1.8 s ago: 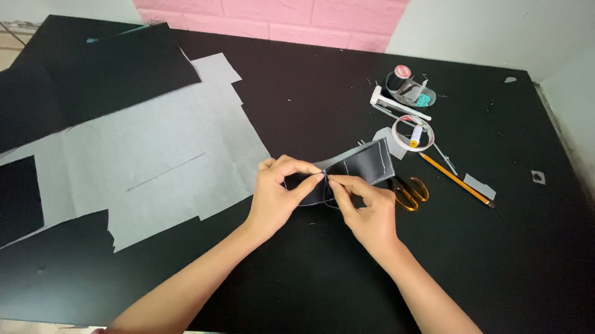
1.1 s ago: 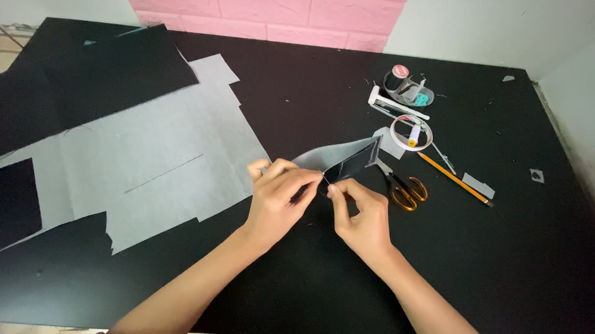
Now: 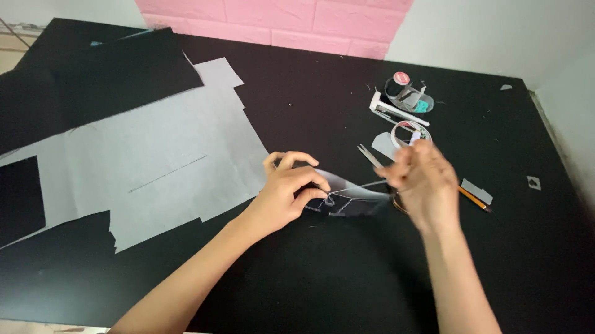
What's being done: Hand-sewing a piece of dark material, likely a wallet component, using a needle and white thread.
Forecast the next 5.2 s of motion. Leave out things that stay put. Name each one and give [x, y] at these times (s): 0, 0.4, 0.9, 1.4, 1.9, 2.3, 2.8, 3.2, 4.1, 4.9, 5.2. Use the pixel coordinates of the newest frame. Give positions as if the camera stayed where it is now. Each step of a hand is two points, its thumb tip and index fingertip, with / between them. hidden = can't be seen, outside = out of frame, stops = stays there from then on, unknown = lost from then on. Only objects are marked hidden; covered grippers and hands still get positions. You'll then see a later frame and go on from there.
black stitched wallet piece: [335, 197] [338, 227] [338, 226] [332, 221] [333, 226] [332, 227] [332, 226] [333, 228] [329, 231] [334, 232] [329, 235]
needle with white thread: [383, 176] [412, 167] [422, 152] [331, 193] [327, 195] [327, 195] [326, 193] [328, 196] [327, 194] [329, 196] [327, 201]
left hand: [328, 194]/[324, 193] [329, 209]/[328, 209] [330, 210]/[331, 210] [319, 194]/[315, 195] [321, 198]/[319, 200] [320, 197]/[321, 198] [319, 195]/[322, 194] [322, 198]/[325, 197] [319, 196]/[322, 197] [324, 204]/[321, 198] [321, 206]/[321, 201]
right hand: [424, 145]/[411, 150] [423, 149]/[417, 142] [443, 126]/[441, 117] [339, 195]/[331, 196] [335, 196]/[324, 199] [337, 197]/[327, 200] [335, 196]/[324, 201] [334, 196]/[328, 203] [330, 195]/[326, 205] [327, 197]/[330, 211] [321, 206]/[329, 220]

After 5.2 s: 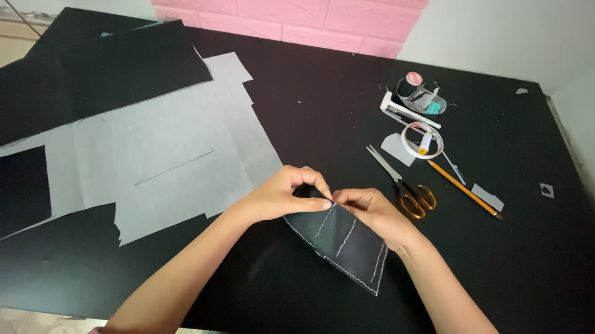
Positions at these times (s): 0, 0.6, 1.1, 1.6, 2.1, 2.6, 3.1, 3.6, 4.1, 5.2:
black stitched wallet piece: [337, 238] [350, 250] [329, 203] [322, 174] [314, 146] [341, 166] [348, 171] [354, 169] [349, 167] [333, 157]
needle with white thread: [335, 202] [345, 220] [337, 188] [352, 192] [326, 222] [340, 179] [338, 186] [340, 186] [343, 186] [326, 161]
left hand: [329, 207]/[329, 203] [342, 226]/[341, 219] [334, 188]/[330, 181] [311, 167]/[310, 164] [294, 149]/[296, 151] [322, 171]/[328, 166] [330, 178]/[333, 174] [333, 183]/[340, 179] [337, 188]/[345, 186] [317, 163]/[325, 165]
right hand: [329, 208]/[337, 222] [342, 225]/[348, 227] [342, 188]/[340, 186] [355, 189]/[352, 192] [336, 214]/[326, 219] [341, 186]/[337, 180] [343, 190]/[340, 186] [346, 190]/[339, 192] [347, 188]/[338, 197] [380, 171]/[379, 168]

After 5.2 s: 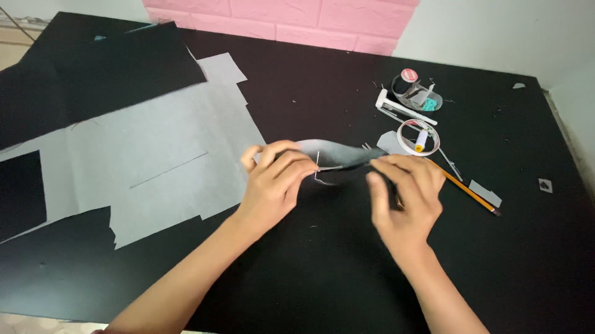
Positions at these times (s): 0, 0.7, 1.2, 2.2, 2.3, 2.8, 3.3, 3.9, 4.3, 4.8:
black stitched wallet piece: [325, 157] [344, 201] [340, 218] [335, 227] [335, 227] [337, 235] [338, 242] [342, 254] [347, 245] [352, 249]
needle with white thread: [318, 161] [404, 167] [375, 171] [333, 193] [334, 194] [336, 194] [339, 201] hidden hidden hidden
left hand: [310, 164]/[318, 166] [330, 194]/[329, 202] [328, 203]/[329, 206] [325, 191]/[326, 194] [326, 192]/[327, 194] [327, 191]/[330, 195] [335, 202]/[335, 202] [342, 215]/[344, 211] [339, 206]/[339, 203] [344, 213]/[342, 209]
right hand: [372, 170]/[372, 168] [434, 152]/[434, 155] [389, 169]/[375, 162] [343, 199]/[332, 202] [343, 200]/[332, 204] [348, 201]/[334, 207] [339, 206]/[334, 217] [337, 211]/[337, 225] [335, 213]/[341, 221] [336, 212]/[336, 220]

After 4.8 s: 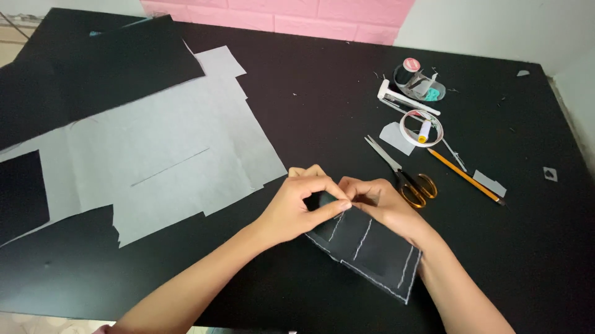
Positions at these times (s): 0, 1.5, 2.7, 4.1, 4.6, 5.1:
black stitched wallet piece: [358, 241] [316, 153] [344, 162] [335, 159] [337, 179] [354, 204]
needle with white thread: hidden [337, 196] [337, 181] [327, 162] [342, 186] [430, 157]
left hand: [349, 206]/[347, 202] [299, 152]/[298, 150] [326, 177]/[331, 173] [321, 170]/[329, 172] [348, 205]/[348, 201] [329, 185]/[328, 188]
right hand: [340, 205]/[340, 213] [348, 195]/[340, 193] [344, 189]/[343, 184] [377, 171]/[375, 161] [349, 187]/[345, 190] [469, 132]/[464, 137]

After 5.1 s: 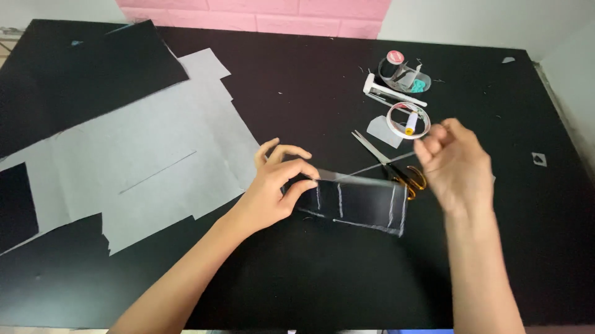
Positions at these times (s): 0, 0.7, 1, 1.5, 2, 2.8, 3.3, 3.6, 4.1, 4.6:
black stitched wallet piece: [339, 199] [330, 218] [330, 234] [330, 246] [335, 250] [333, 260] [333, 259] [333, 259] [335, 262] [335, 266]
needle with white thread: [414, 148] [327, 189] [328, 195] hidden hidden hidden hidden hidden hidden hidden
left hand: [313, 182]/[313, 185] [323, 188]/[319, 190] [325, 192]/[320, 199] [328, 199]/[326, 202] [329, 203]/[330, 203] [329, 208]/[328, 209] [330, 209]/[330, 211] [331, 211]/[330, 211] [334, 214]/[332, 215] [332, 213]/[330, 216]
right hand: [450, 122]/[445, 127] [337, 191]/[324, 188] [325, 206]/[316, 212] [317, 213]/[308, 218] [319, 212]/[305, 215] [337, 220]/[319, 218] [321, 220]/[305, 224] [315, 221]/[305, 226] [320, 228]/[317, 233] [311, 220]/[319, 229]

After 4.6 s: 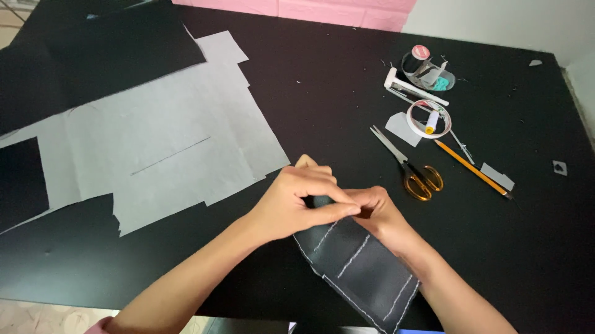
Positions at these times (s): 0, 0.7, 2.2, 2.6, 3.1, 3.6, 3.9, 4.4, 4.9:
black stitched wallet piece: [353, 263] [341, 212] [338, 163] [330, 154] [304, 121] [343, 143] [344, 143] [345, 145] [352, 149]
needle with white thread: hidden hidden [343, 176] [351, 179] [382, 180] [348, 172] [346, 172] [351, 179] [350, 182]
left hand: [355, 209]/[353, 212] [339, 195]/[343, 180] [334, 178]/[326, 174] [330, 173]/[323, 173] [301, 144]/[299, 141] [332, 172]/[335, 163] [331, 174]/[335, 166] [342, 185]/[347, 191] [342, 185]/[347, 189]
right hand: [329, 214]/[337, 225] [405, 144]/[393, 141] [347, 177]/[348, 175] [363, 178]/[357, 181] [418, 154]/[403, 154] [354, 177]/[350, 175] [354, 179]/[349, 174] [358, 175]/[351, 175] [358, 178]/[353, 186]

